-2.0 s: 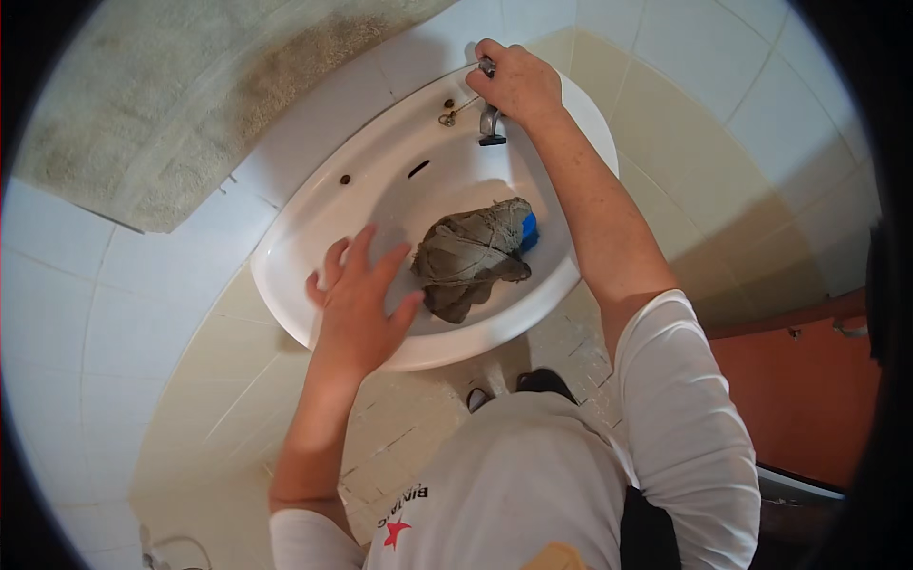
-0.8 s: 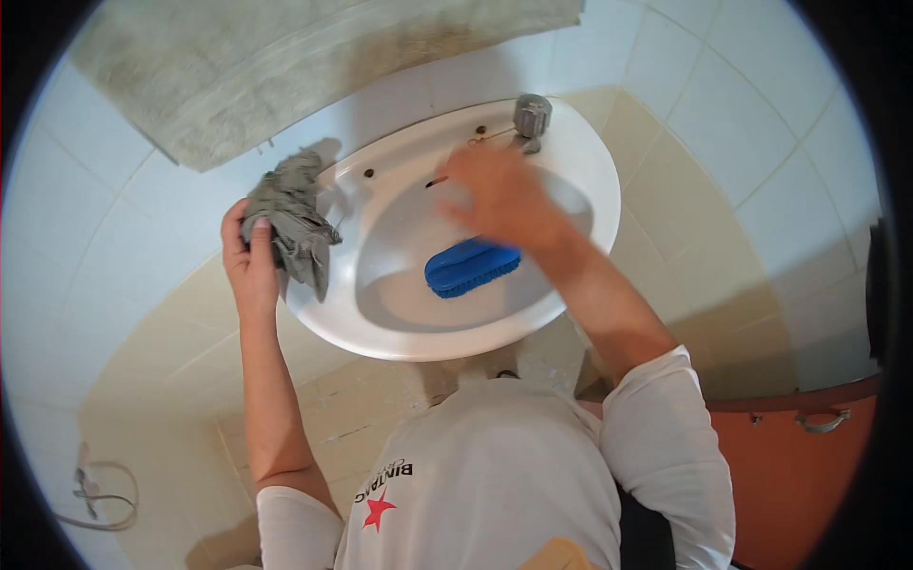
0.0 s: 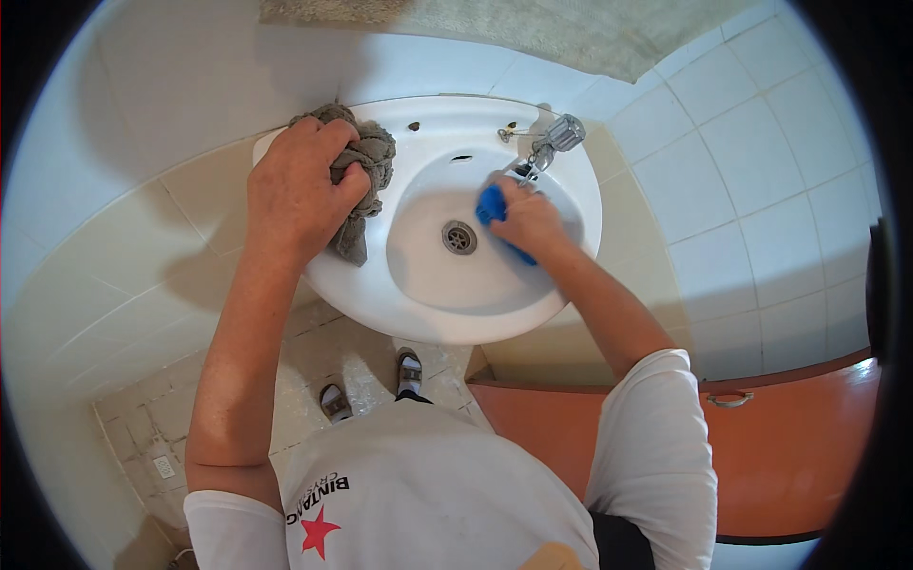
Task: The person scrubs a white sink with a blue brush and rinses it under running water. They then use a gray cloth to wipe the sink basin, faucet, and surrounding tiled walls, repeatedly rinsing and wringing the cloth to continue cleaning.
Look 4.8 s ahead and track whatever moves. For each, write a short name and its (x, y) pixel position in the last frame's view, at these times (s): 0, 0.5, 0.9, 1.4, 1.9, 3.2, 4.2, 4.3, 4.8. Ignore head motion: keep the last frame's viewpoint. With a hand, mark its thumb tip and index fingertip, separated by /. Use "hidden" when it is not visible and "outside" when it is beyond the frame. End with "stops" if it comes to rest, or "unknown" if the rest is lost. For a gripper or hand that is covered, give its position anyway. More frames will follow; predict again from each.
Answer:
blue scrub brush: (501, 219) (460, 235) (450, 203) (429, 237) (460, 262) (459, 226) (506, 239) (502, 240) (478, 260)
left hand: (346, 169)/(345, 143) (347, 168)/(348, 142) (353, 168)/(346, 146) (348, 167)/(344, 142) (350, 165)/(346, 139) (351, 161)/(348, 134) (349, 158)/(345, 127) stops
right hand: (495, 222)/(502, 184) (450, 244)/(458, 206) (441, 220)/(458, 187) (435, 259)/(424, 222) (454, 272)/(449, 233) (458, 206)/(471, 203) (507, 234)/(506, 195) (499, 241)/(505, 194) (488, 271)/(455, 218)

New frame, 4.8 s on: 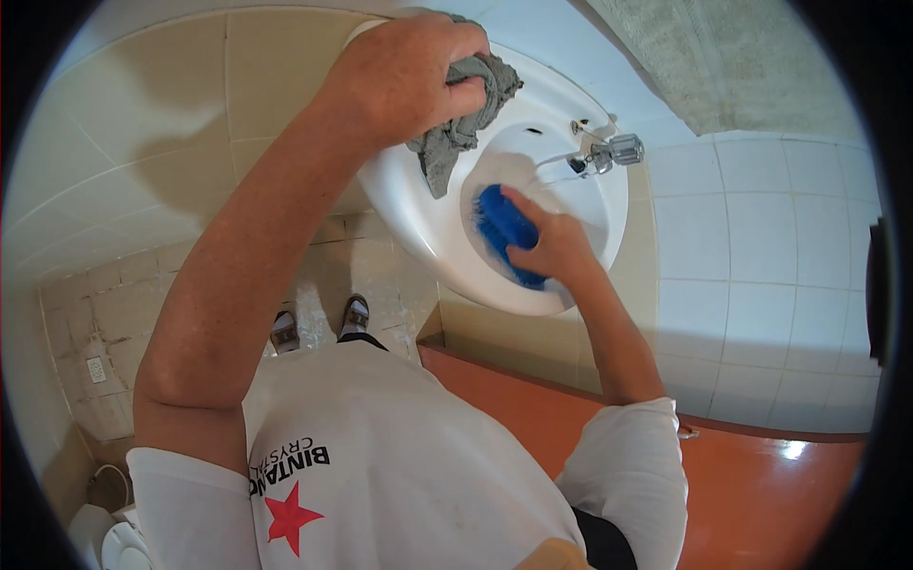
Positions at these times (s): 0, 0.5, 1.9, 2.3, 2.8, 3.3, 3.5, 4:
gray cloth: (468, 110) (471, 112) (471, 107) (467, 111) (464, 107) (380, 49) (233, 58) (112, 349)
blue scrub brush: (511, 235) (517, 225) (539, 210) (548, 215) (543, 209) (491, 146) (532, 134) (396, 59)
left hand: (464, 83)/(468, 52) (468, 88)/(472, 58) (461, 86)/(468, 54) (462, 85)/(467, 54) (459, 86)/(465, 55) outside (159, 49)/(211, 17) (90, 356)/(88, 341)
right hand: (516, 249)/(506, 187) (524, 239)/(520, 181) (522, 218)/(553, 163) (541, 227)/(563, 169) (538, 215)/(560, 189) (481, 161)/(510, 95) (523, 142)/(554, 87) (389, 80)/outside

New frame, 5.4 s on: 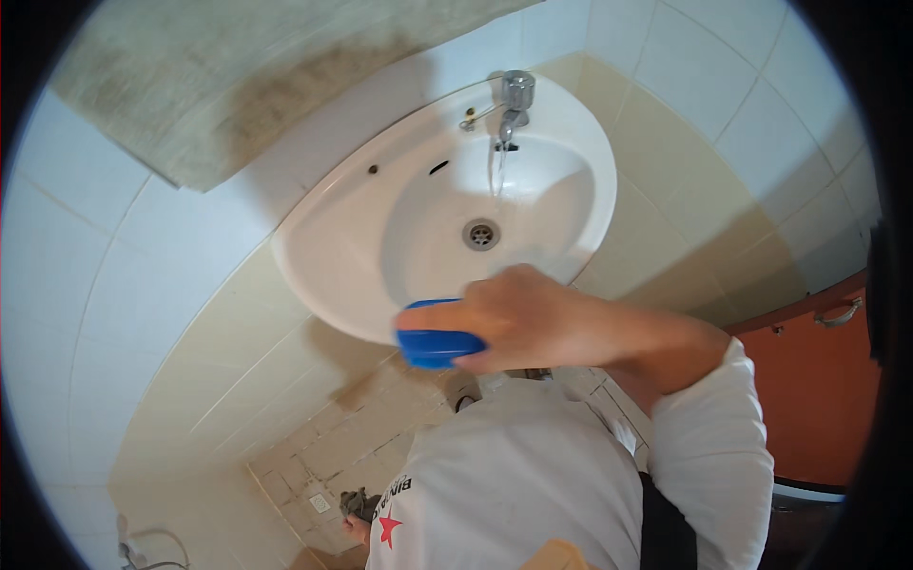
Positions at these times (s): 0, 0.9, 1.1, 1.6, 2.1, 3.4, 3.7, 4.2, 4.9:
gray cloth: (358, 506) (391, 513) (399, 515) (399, 525) (398, 535) (381, 514) (395, 527) (395, 529) (431, 224)
blue scrub brush: (447, 333) (585, 142) (549, 98) (581, 135) (457, 268) (496, 270) (555, 186) (572, 115) (490, 242)
left hand: (344, 512)/(341, 514) (383, 482)/(377, 486) (382, 481)/(376, 485) (384, 486)/(379, 490) (383, 498)/(378, 502) (371, 505)/(365, 510) (381, 491)/(374, 497) (382, 490)/(374, 493) (398, 205)/(390, 190)
right hand: (461, 355)/(406, 312) (590, 140)/(559, 101) (557, 105)/(526, 67) (584, 149)/(561, 102) (480, 276)/(452, 247) (507, 274)/(474, 244) (569, 210)/(523, 160) (575, 121)/(556, 76) (487, 177)/(487, 176)

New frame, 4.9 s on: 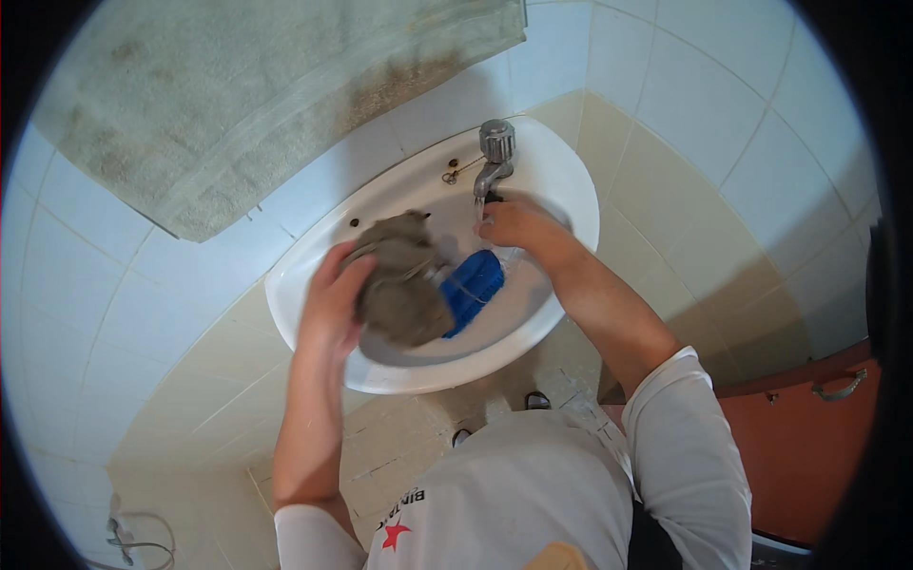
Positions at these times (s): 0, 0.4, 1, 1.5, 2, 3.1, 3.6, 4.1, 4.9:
gray cloth: (401, 279) (486, 249) (484, 247) (463, 231) (454, 194) (428, 185) (472, 187) (512, 253) (392, 206)
left hand: (368, 262)/(367, 244) (487, 218)/(482, 210) (486, 224)/(479, 205) (467, 199)/(462, 184) (405, 131)/(416, 141) (421, 141)/(427, 151) (474, 189)/(466, 177) (493, 250)/(497, 243) (373, 155)/(365, 154)
right hand: (474, 226)/(477, 224) (505, 234)/(504, 239) (509, 223)/(511, 219) (484, 145)/(487, 115) (439, 184)/(430, 150) (432, 199)/(450, 187) (458, 162)/(442, 172) (442, 185)/(430, 201) (463, 197)/(445, 185)

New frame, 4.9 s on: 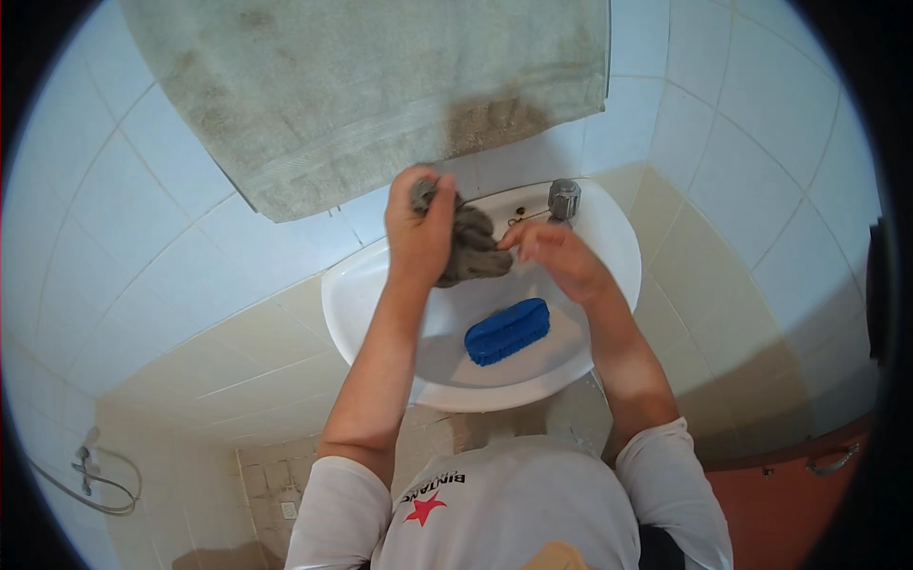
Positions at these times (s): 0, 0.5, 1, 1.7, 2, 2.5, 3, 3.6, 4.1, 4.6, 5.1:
gray cloth: (465, 239) (492, 187) (373, 254) (357, 289) (352, 311) (539, 361) (591, 182) (641, 294) (589, 188) (587, 358) (652, 270)
left hand: (458, 190)/(450, 187) (365, 326)/(340, 283) (367, 339)/(330, 296) (366, 333)/(324, 302) (306, 320)/(289, 306) (377, 310)/(346, 278) (361, 314)/(336, 284) (362, 313)/(342, 283) (364, 309)/(343, 280) (372, 312)/(348, 281) (360, 315)/(348, 291)
right hand: (528, 245)/(513, 231) (501, 217)/(504, 174) (379, 279)/(370, 266) (371, 307)/(361, 298) (360, 326)/(353, 319) (536, 404)/(531, 389) (594, 202)/(587, 193) (642, 311)/(634, 293) (592, 212)/(585, 200) (591, 378)/(584, 360) (648, 275)/(647, 260)

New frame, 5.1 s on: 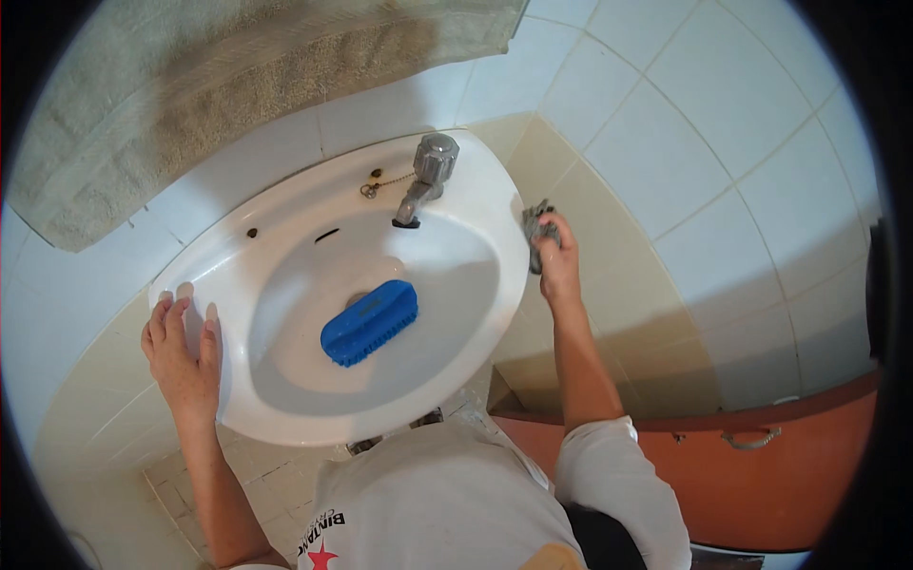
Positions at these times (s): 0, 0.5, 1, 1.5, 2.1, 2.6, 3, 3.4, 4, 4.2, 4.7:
gray cloth: (538, 234) (457, 124) (496, 237) (303, 338) (368, 132) (252, 214) (185, 334) (296, 407) (248, 255) (266, 377) (162, 293)
left hand: (199, 329)/(181, 302) (197, 327)/(178, 302) (199, 319)/(184, 298) (271, 343)/(305, 305) (354, 183)/(373, 169) (235, 261)/(258, 233) (183, 373)/(185, 330) (275, 425)/(291, 383) (267, 316)/(274, 302) (251, 404)/(261, 377) (165, 317)/(151, 285)
right hand: (532, 239)/(532, 223) (460, 150)/(458, 134) (480, 268)/(473, 253) (367, 377)/(362, 305) (459, 252)/(449, 234) (475, 249)/(459, 233) (477, 250)/(460, 233) (468, 247)/(453, 231) (468, 248)/(453, 238) (468, 249)/(453, 239) (465, 246)/(451, 231)

